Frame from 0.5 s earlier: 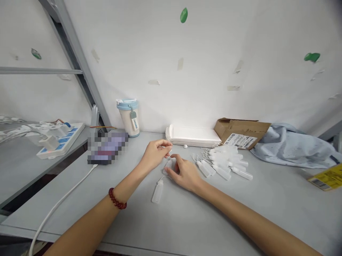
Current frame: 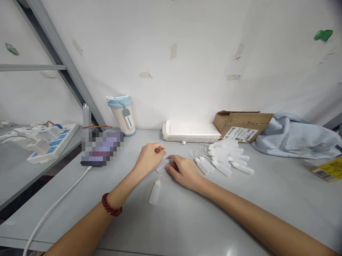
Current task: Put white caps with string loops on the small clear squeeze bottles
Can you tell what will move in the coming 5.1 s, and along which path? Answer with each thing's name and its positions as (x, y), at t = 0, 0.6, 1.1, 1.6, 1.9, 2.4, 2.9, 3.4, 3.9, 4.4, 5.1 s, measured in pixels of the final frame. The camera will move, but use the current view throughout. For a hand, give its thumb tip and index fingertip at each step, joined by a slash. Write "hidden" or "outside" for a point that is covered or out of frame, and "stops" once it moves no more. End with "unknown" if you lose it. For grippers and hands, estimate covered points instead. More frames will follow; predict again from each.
small clear squeeze bottle: (161, 166) (161, 165) (168, 158) (176, 153) (178, 156) (179, 158) (179, 157) (178, 158) (177, 159) stops
white cap with string loop: hidden hidden (165, 157) (169, 156) (173, 153) (175, 154) (174, 153) (173, 154) (171, 155) (171, 155) (171, 159)
left hand: (167, 151)/(167, 154) (165, 158)/(163, 160) (171, 151)/(167, 155) (174, 150)/(173, 154) (174, 147)/(175, 151) (174, 149)/(174, 151) (174, 152)/(173, 153) (174, 155)/(175, 152) (172, 155)/(175, 156) (174, 155)/(173, 157) (173, 155)/(169, 163)
right hand: (168, 166)/(167, 160) (169, 165)/(168, 162) (175, 157)/(173, 153) (175, 158)/(176, 152) (174, 160)/(170, 154) (172, 160)/(170, 153) (172, 160)/(171, 152) (173, 160)/(171, 151) (173, 161)/(171, 155) stops

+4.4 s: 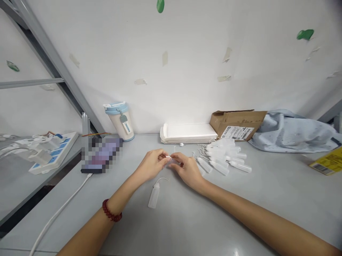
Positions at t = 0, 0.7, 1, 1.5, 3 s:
small clear squeeze bottle: (175, 161) (174, 164) (173, 164) (175, 160) (175, 154)
left hand: (172, 157)/(171, 160) (170, 158)/(167, 166) (171, 155)/(162, 169) (172, 157)/(164, 168) (173, 150)/(172, 162)
right hand: (171, 164)/(168, 158) (170, 166)/(169, 157) (171, 167)/(168, 158) (172, 162)/(172, 158) (174, 159)/(175, 155)

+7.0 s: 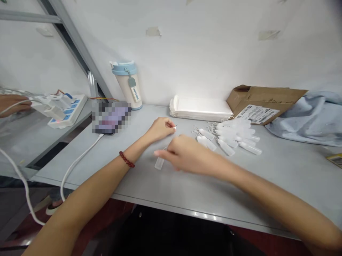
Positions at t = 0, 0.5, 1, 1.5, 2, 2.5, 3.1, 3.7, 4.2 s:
small clear squeeze bottle: (159, 162) (162, 160) (177, 130) (179, 128) stops
white cap with string loop: (175, 128) (176, 127) (172, 120) (178, 121) stops
left hand: (175, 131)/(175, 128) (177, 131)/(177, 127) (176, 122)/(174, 120) (180, 123)/(180, 121) (179, 122)/(179, 117) (180, 118)/(180, 121) (178, 120)/(178, 113) (177, 120)/(175, 116) (177, 120)/(176, 113)
right hand: (161, 151)/(179, 164) (160, 158)/(172, 167) (174, 132)/(178, 139) (176, 129)/(176, 135) (176, 128)/(177, 135) (176, 128)/(177, 136) stops

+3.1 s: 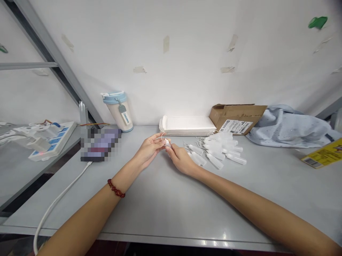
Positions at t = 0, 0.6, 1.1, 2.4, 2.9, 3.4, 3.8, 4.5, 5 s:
left hand: (166, 141)/(167, 134) (166, 140)/(164, 136) (166, 140)/(164, 133) (169, 141)/(169, 146) (170, 142)/(167, 149) (172, 143)/(172, 147) (168, 140)/(168, 144) (162, 138)/(162, 138) (161, 137)/(162, 139)
right hand: (167, 147)/(171, 155) (167, 148)/(171, 155) (168, 147)/(171, 155) (168, 145)/(169, 147) (170, 144)/(170, 148) (171, 141)/(174, 150) (170, 140)/(172, 150) stops

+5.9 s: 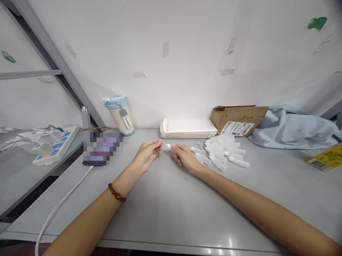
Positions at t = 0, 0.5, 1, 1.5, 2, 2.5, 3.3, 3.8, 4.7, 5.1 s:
left hand: (164, 141)/(163, 143) (164, 141)/(163, 143) (163, 142)/(163, 143) (164, 142)/(163, 144) (166, 144)/(165, 149) (168, 145)/(168, 149) (167, 144)/(164, 148) (166, 142)/(163, 147) (163, 143)/(161, 146) (163, 143)/(162, 140)
right hand: (171, 144)/(174, 154) (171, 144)/(173, 154) (171, 144)/(172, 153) (171, 144)/(172, 153) (171, 145)/(175, 154) (171, 145)/(176, 154) (170, 145)/(177, 154) (170, 144)/(176, 153) (169, 152)/(171, 147) (174, 177)/(172, 181)

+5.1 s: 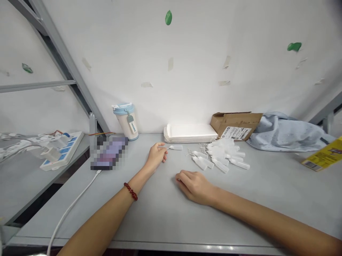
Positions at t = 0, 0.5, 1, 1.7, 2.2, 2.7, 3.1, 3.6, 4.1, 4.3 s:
clear squeeze bottle with white cap: (200, 163) (198, 160) (196, 162) (194, 162) (193, 163) (192, 165) stops
left hand: (168, 147)/(166, 145) (175, 153)/(177, 150) (177, 156)/(181, 156) (178, 156)/(180, 156) (181, 159)/(181, 161) stops
right hand: (180, 179)/(178, 183) (198, 164)/(199, 161) (197, 165)/(198, 163) (195, 165)/(193, 160) (195, 166)/(192, 160) (195, 168)/(192, 164) stops

